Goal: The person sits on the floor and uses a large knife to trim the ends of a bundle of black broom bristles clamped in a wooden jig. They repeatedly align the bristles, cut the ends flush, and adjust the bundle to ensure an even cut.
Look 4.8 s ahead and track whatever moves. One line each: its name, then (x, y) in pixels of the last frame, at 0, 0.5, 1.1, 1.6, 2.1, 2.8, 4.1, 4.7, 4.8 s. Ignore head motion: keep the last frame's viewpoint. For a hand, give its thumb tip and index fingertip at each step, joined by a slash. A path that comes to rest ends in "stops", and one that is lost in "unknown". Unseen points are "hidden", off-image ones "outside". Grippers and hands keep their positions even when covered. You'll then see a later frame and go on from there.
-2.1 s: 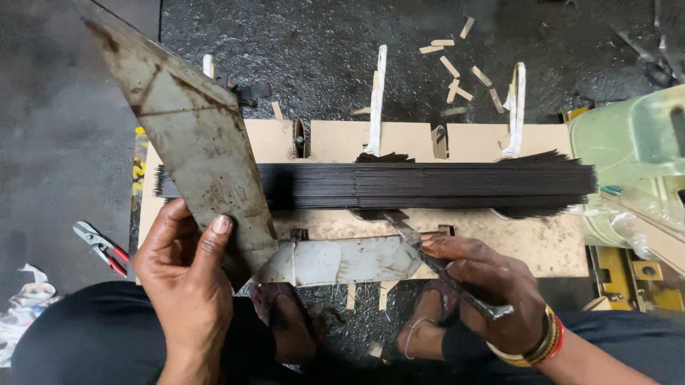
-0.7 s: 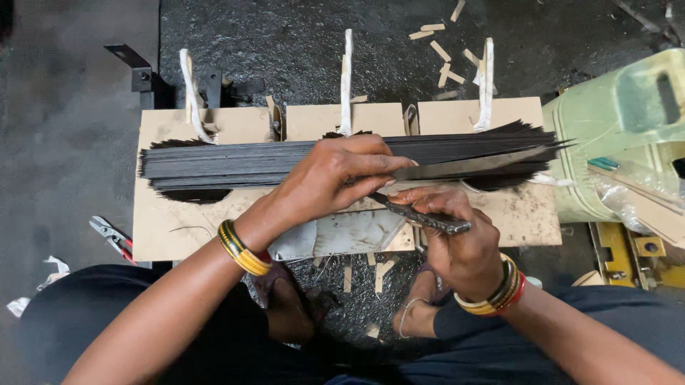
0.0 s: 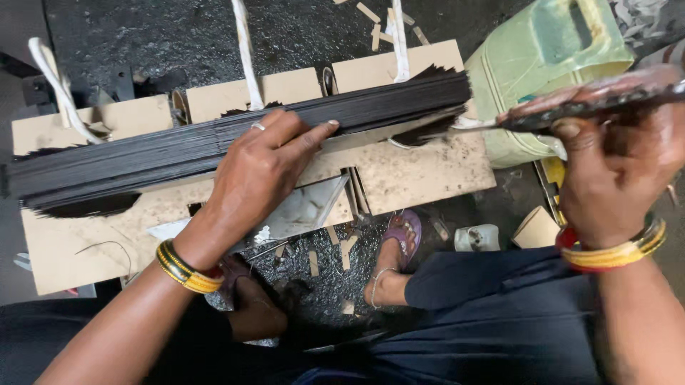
knife with black taped handle: (557, 115) (549, 109) (498, 87) (513, 127) (510, 139) (496, 158) (501, 158) (591, 142) (611, 188)
rust-stained pointed metal sheet: (364, 136) (370, 141) (369, 140) (385, 133) (385, 134) (390, 136) hidden hidden hidden
left hand: (312, 153)/(331, 125) (327, 149)/(326, 142) (328, 147)/(331, 140) (366, 140)/(367, 130) (369, 142)/(372, 133) (376, 140)/(375, 138) (373, 149)/(380, 135) (374, 155)/(382, 137) (376, 154)/(384, 137)
right hand: (559, 113)/(577, 108) (554, 103)/(558, 102) (503, 86)/(509, 82) (520, 110)/(529, 110) (524, 128)/(528, 122) (520, 155)/(515, 144) (523, 161)/(521, 148) (566, 143)/(566, 134) (544, 177)/(535, 158)

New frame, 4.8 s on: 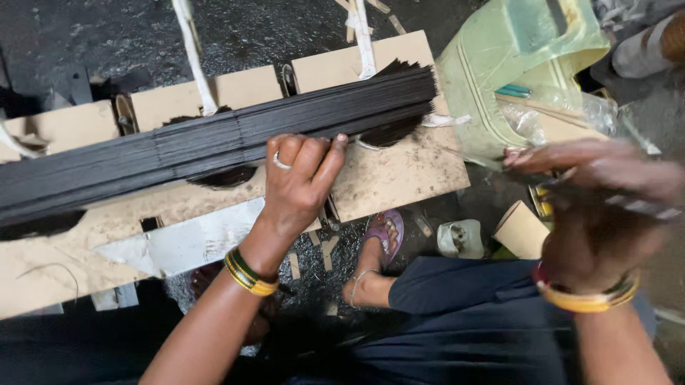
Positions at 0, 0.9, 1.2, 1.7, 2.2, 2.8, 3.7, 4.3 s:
knife with black taped handle: (578, 192) (393, 172) stops
left hand: (339, 156)/(344, 139) (347, 161)/(345, 144) (346, 161)/(346, 146) (346, 163)/(344, 152) (339, 163)/(339, 147) (220, 193)/(210, 167) (224, 179)/(216, 170) (167, 272)/(125, 219)
right hand: (510, 180)/(499, 160) (407, 151)/(408, 130) (413, 132)/(405, 123) (425, 135)/(407, 127) (422, 129)/(409, 128) (412, 132)/(400, 131) (404, 125)/(404, 138) (303, 213)/(288, 183)

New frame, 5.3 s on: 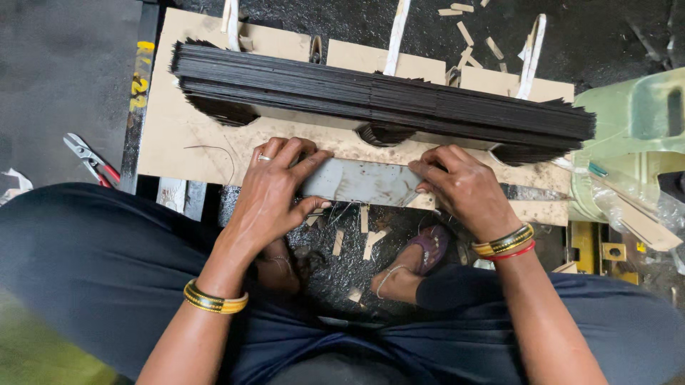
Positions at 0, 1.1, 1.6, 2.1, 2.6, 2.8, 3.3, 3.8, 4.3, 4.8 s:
grey pointed metal sheet: (362, 182) (361, 180) (532, 156) (511, 173) (507, 163) (499, 161) (464, 145) hidden hidden hidden
stack of stained metal sheets: (359, 185) (358, 187) (332, 180) stops
left hand: (324, 207)/(327, 152) (321, 202)/(331, 150) (422, 192)/(431, 148) (424, 184)/(439, 154) (426, 185)/(440, 156) (423, 191)/(439, 163) (406, 157)/(417, 130) (420, 152)/(431, 130) (427, 161)/(442, 136) (431, 156)/(441, 135)
right hand: (421, 189)/(413, 165) (419, 196)/(420, 160) (580, 169)/(575, 143) (593, 174)/(574, 141) (597, 175)/(567, 128) (582, 162)/(540, 127) (518, 150)/(520, 146) (506, 158)/(506, 150) (507, 169)/(501, 147) (536, 174)/(531, 148)

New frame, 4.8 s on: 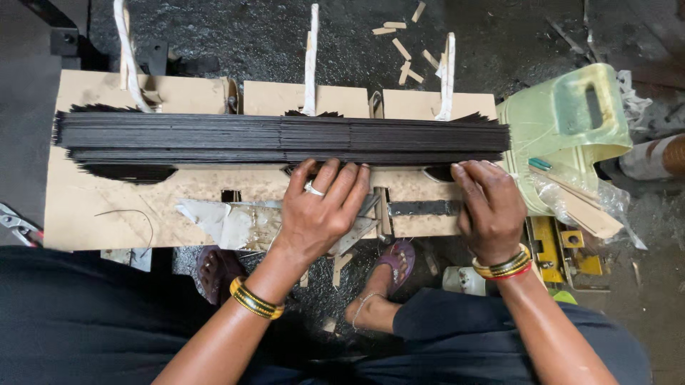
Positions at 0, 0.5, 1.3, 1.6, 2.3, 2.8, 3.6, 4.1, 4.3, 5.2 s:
grey pointed metal sheet: hidden hidden (297, 223) (302, 217) (304, 219) (299, 214) (305, 227) (309, 251) (312, 251) (325, 263)
stack of stained metal sheets: (268, 227) (268, 227) (295, 227) (299, 227) (301, 227) (303, 236) (280, 215) stops
left hand: (358, 186)/(363, 165) (362, 181)/(365, 160) (280, 278)/(276, 198) (278, 250)/(276, 191) (277, 252)/(278, 189) (273, 243)/(274, 185) (260, 224)/(304, 236) (265, 240)/(305, 264) (266, 245)/(307, 268) (293, 284)/(332, 267)
right hand: (465, 189)/(453, 166) (468, 195)/(456, 168) (342, 245)/(339, 201) (347, 233)/(337, 198) (337, 240)/(327, 187) (344, 233)/(333, 185) (385, 176)/(375, 158) (390, 238)/(381, 192) (397, 229)/(390, 188) (389, 215)/(387, 181)

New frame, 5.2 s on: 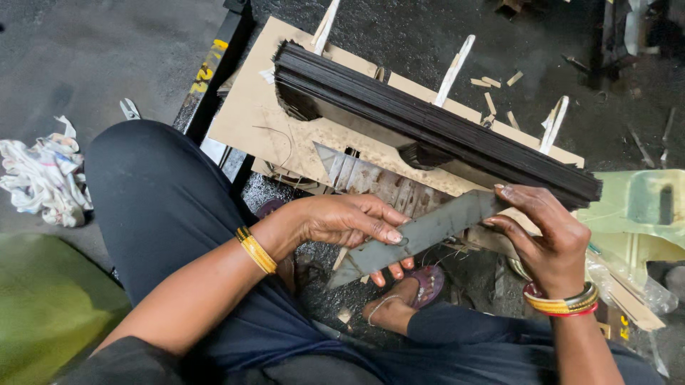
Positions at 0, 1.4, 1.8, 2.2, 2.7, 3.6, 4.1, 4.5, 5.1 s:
knife with black taped handle: (546, 229) (546, 229) (511, 233) (492, 230) (547, 208) (517, 177) (469, 193) (449, 192) (482, 183)
grey pointed metal sheet: (420, 234) (440, 215) (387, 117) (370, 131) (360, 125) (371, 129) (392, 133) (398, 131) (388, 132)
left hand: (394, 238)/(419, 243) (396, 212)/(411, 174) (372, 114)/(377, 102) (351, 127)/(355, 112) (346, 122)/(349, 109) (351, 120)/(355, 107) (381, 132)/(387, 114) (381, 133)/(396, 118) (371, 136)/(389, 117)
right hand: (489, 215)/(504, 184) (482, 223)/(479, 205) (523, 239)/(525, 223) (504, 242)/(496, 219) (540, 224)/(550, 209) (496, 196)/(499, 186) (467, 220)/(464, 209) (454, 234)/(455, 228) (476, 208)/(479, 197)

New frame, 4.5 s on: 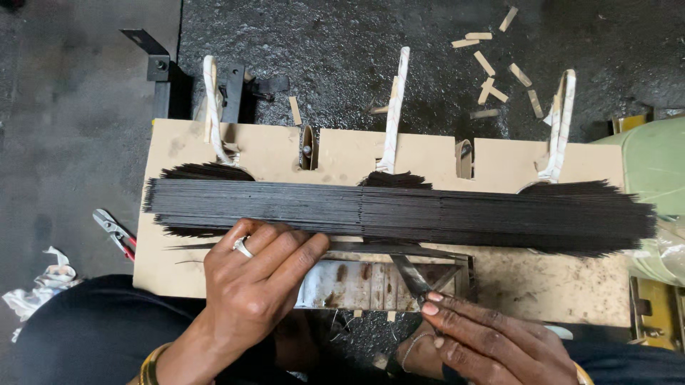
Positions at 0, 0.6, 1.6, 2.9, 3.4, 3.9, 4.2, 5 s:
knife with black taped handle: (426, 297) (463, 295) (513, 299) (478, 301) (416, 315) (519, 289) (521, 283) (495, 280)
grey pointed metal sheet: (330, 247) (321, 245) (313, 243) stops
left hand: (310, 255)/(319, 235) (302, 255)/(315, 228) (280, 252)/(300, 223) (287, 251)/(303, 223) stops
right hand: (451, 347)/(448, 338) (470, 309)/(468, 302) (556, 314)/(562, 302) (523, 340)/(501, 324) (450, 372)/(429, 350) (568, 322)/(537, 292) (565, 286)/(526, 279) (527, 295)/(521, 280)

